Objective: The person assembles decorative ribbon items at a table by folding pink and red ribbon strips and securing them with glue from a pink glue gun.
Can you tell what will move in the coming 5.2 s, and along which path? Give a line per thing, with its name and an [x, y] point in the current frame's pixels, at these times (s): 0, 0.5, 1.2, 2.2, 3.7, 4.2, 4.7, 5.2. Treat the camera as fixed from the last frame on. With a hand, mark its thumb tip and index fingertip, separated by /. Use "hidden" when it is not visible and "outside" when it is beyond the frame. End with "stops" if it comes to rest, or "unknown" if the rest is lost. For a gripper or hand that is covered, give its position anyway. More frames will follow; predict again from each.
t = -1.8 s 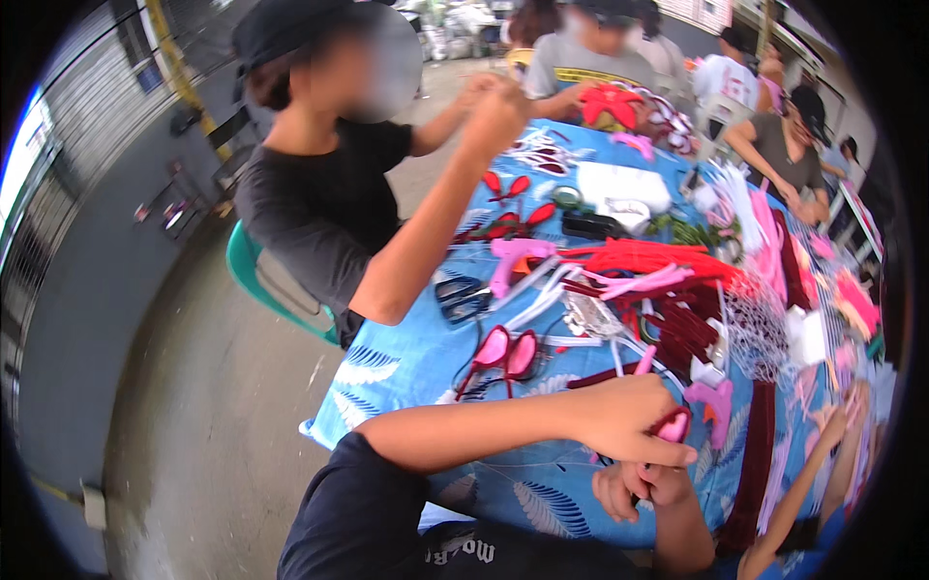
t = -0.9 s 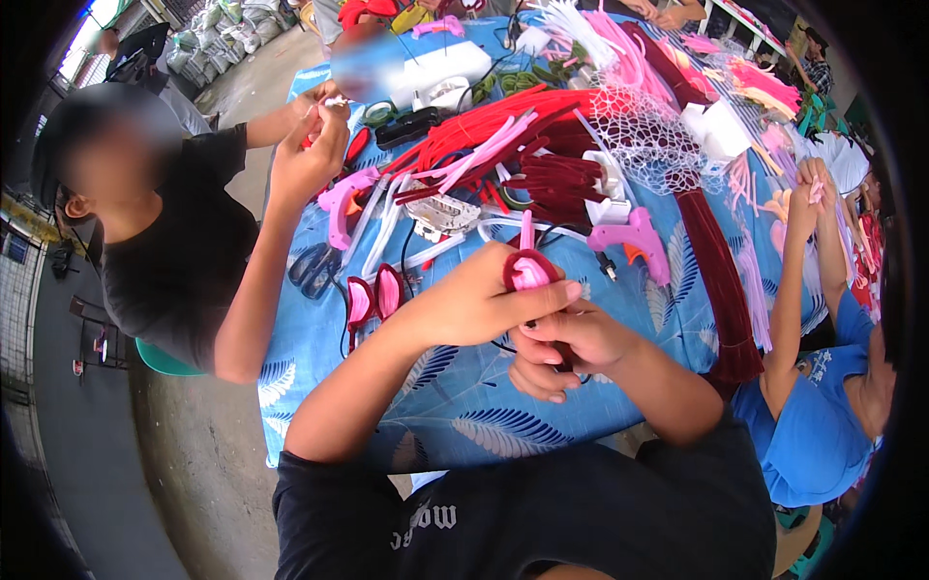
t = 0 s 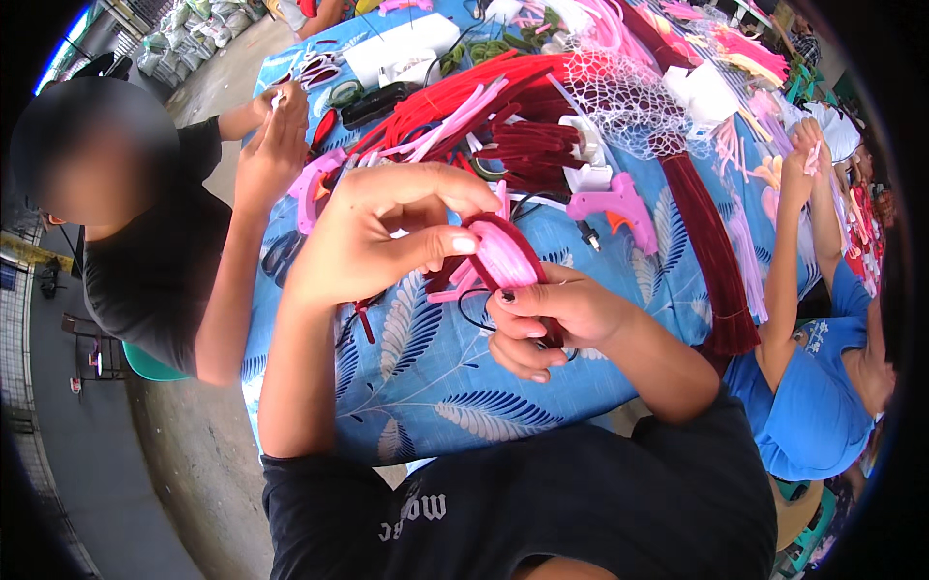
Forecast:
pink and maroon pipe-cleaner petal: [504, 255] [497, 265] [495, 277] [492, 288] [492, 295] [496, 261] [503, 256] [474, 240]
left hand: [471, 246]/[486, 207] [449, 247]/[469, 228] [458, 260]/[476, 239] [448, 268]/[477, 252] [450, 273]/[470, 255] [526, 286]/[521, 257] [553, 282]/[533, 285] [519, 250]/[514, 276]
right hand: [509, 293]/[541, 329] [504, 302]/[538, 332] [504, 313]/[530, 342] [508, 328]/[534, 349] [501, 328]/[531, 347] [507, 317]/[535, 342] [518, 310]/[542, 352] [497, 303]/[492, 309]

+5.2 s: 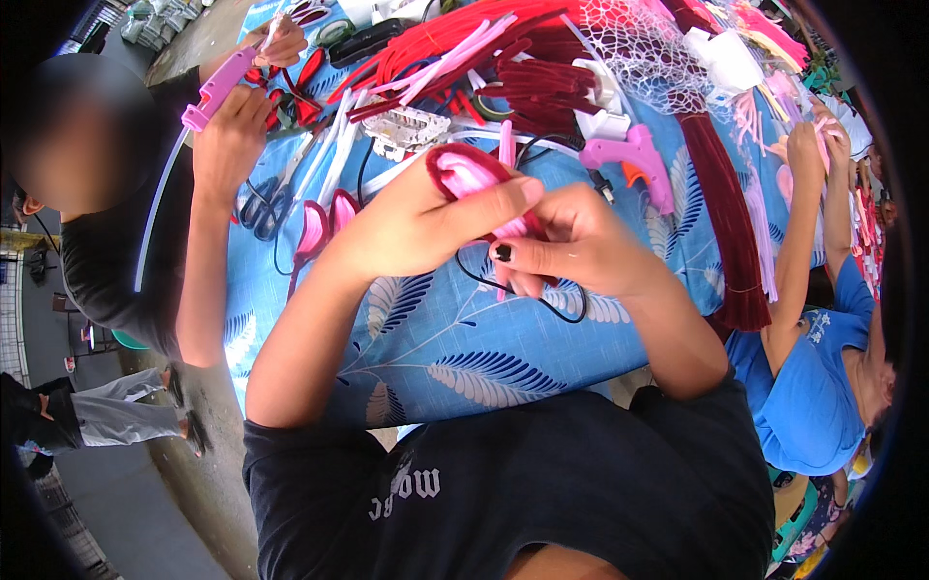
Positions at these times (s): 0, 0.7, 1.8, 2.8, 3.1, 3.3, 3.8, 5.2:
pink and maroon pipe-cleaner petal: [476, 183] [468, 178] [453, 161] [465, 167] [469, 174] [474, 180] [467, 198] [438, 152]
left hand: [531, 196]/[522, 226] [534, 198]/[523, 230] [516, 146]/[512, 188] [521, 168]/[507, 194] [518, 175]/[502, 196] [516, 184]/[492, 208] [514, 208]/[486, 220] [497, 144]/[480, 182]
right hand: [502, 257]/[495, 263] [507, 232]/[498, 236] [510, 218]/[525, 204] [528, 195]/[526, 169] [523, 196]/[533, 167] [527, 190]/[532, 164] [513, 198]/[502, 178] [510, 199]/[504, 193]

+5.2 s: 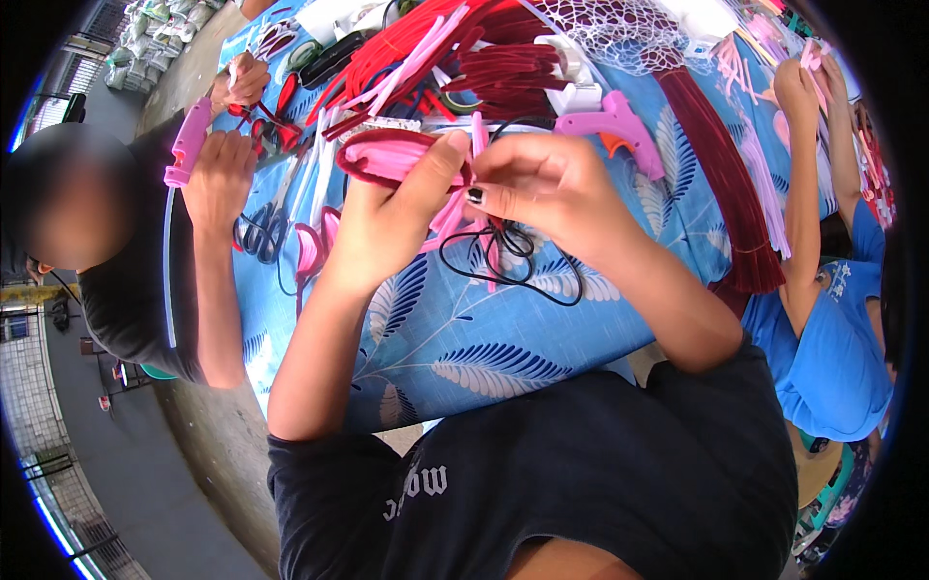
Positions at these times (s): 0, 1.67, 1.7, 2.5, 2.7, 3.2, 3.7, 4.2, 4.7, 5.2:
pink and maroon pipe-cleaner petal: [398, 158] [409, 182] [410, 182] [404, 176] [405, 170] [409, 169] [422, 177] [449, 200] [450, 199] [417, 189]
left hand: [453, 139]/[444, 180] [471, 166]/[476, 175] [473, 168]/[478, 176] [461, 154]/[462, 189] [463, 152]/[455, 191] [472, 156]/[478, 177] [467, 159]/[475, 200] [489, 184]/[479, 202] [481, 173]/[477, 199] [454, 156]/[449, 198]
right hand: [476, 191]/[472, 186] [487, 190]/[470, 178] [488, 191]/[470, 177] [483, 195]/[479, 179] [488, 202]/[491, 184] [502, 167]/[480, 166] [476, 215]/[494, 201] [497, 205]/[481, 224] [483, 223]/[482, 200] [477, 191]/[461, 193]

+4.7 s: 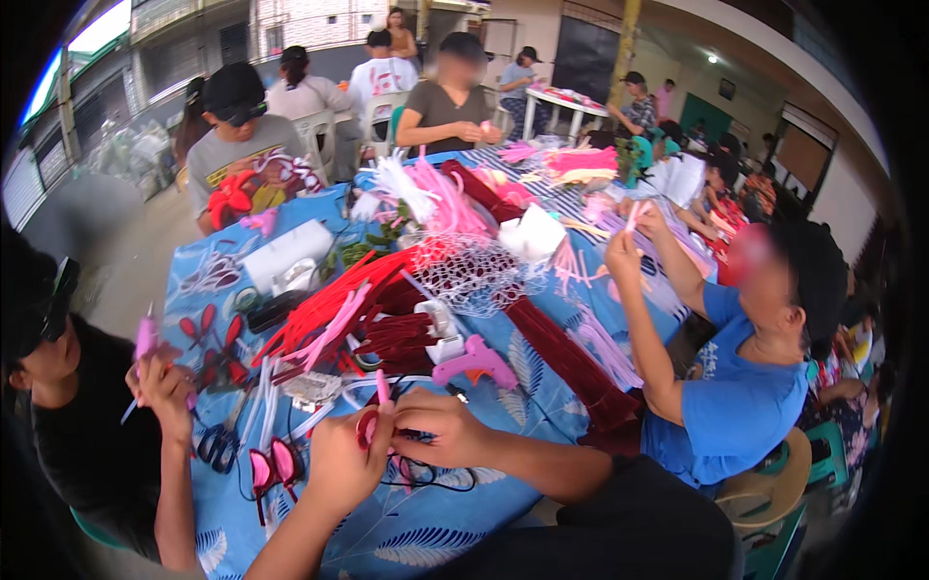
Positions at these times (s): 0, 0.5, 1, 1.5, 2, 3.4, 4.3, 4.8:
pink and maroon pipe-cleaner petal: [372, 431] [349, 425] [358, 433] [348, 419] [348, 411] [368, 404] [385, 401] [249, 399]
left hand: [391, 412]/[389, 429] [373, 403]/[371, 430] [382, 408]/[375, 437] [374, 401]/[377, 428] [378, 398]/[380, 423] [391, 398]/[403, 414] [368, 387]/[357, 383] [209, 360]/[217, 355]
right hand: [395, 444]/[393, 429] [389, 424]/[378, 426] [391, 429]/[381, 422] [390, 433]/[396, 427] [395, 429]/[395, 415] [398, 422]/[387, 426] [402, 415]/[405, 435] [405, 394]/[405, 413]

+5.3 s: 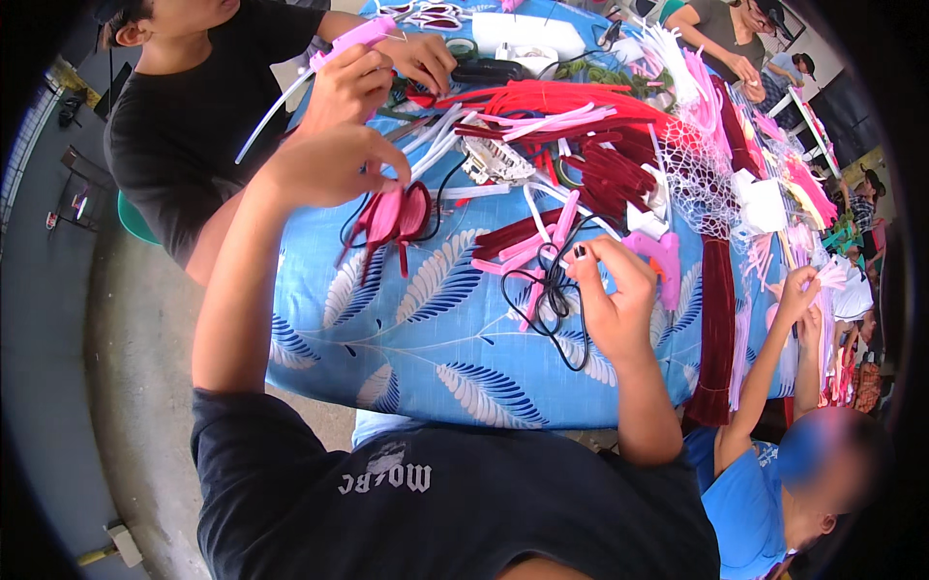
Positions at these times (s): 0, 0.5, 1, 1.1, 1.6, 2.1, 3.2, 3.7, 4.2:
looped black cord: [549, 297] [549, 297] [549, 297] [554, 307] [597, 346] stops
bunch of short folded pink pipe cleaners: [515, 255] [515, 255] [544, 243] [539, 242] [533, 228] [550, 233] [561, 185] [563, 228] [548, 226]
left hand: [397, 175]/[401, 165] [489, 207]/[500, 188] [521, 260]/[506, 245] [517, 256]/[504, 243] [511, 237]/[505, 228] [543, 252]/[540, 252] [541, 198]/[578, 170] [551, 241]/[544, 247] [543, 211]/[547, 213]
right hand: [576, 256]/[578, 254] [601, 239]/[605, 234] [597, 252]/[581, 221] [594, 255]/[586, 236] [591, 264]/[598, 265] [547, 257]/[548, 243] [559, 247]/[579, 242] [584, 235]/[582, 216] [587, 241]/[591, 223]

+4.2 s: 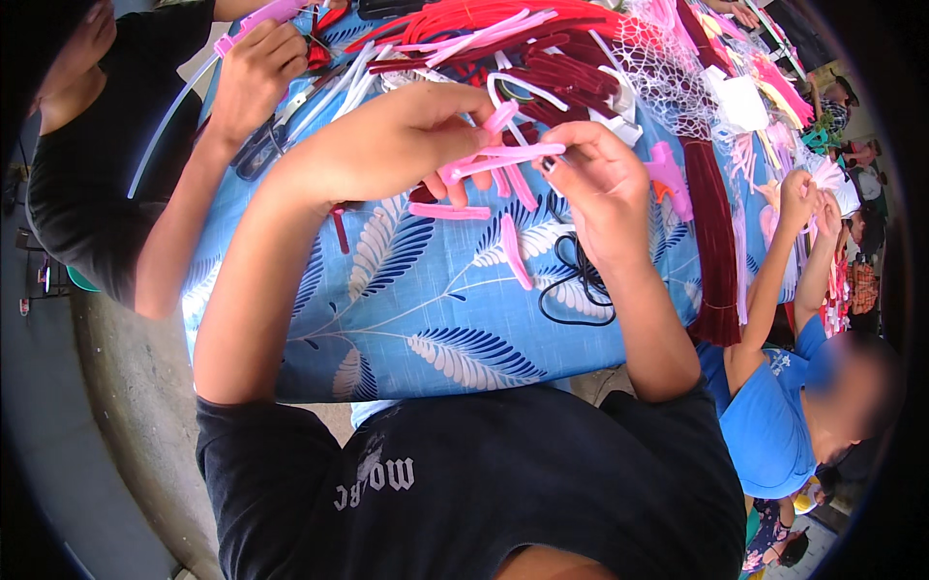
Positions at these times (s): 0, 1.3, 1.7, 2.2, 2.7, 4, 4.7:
bunch of short folded pink pipe cleaners: [498, 152] [418, 248] [417, 276] stops
bunch of folded maroon pipe cleaners: [472, 158] [472, 158] [472, 158] [475, 144] [543, 59] [561, 140] [594, 160]
left hand: [487, 136]/[494, 136] [419, 246]/[418, 228] [424, 210]/[414, 203] [435, 147]/[433, 137] [480, 47]/[485, 41] [505, 181]/[495, 173] [504, 194]/[495, 187]
right hand: [550, 162]/[551, 139] [555, 161]/[559, 152] [557, 181]/[564, 179] [556, 157]/[564, 154] [553, 171]/[545, 186] [531, 165]/[520, 159] [643, 112]/[575, 81]

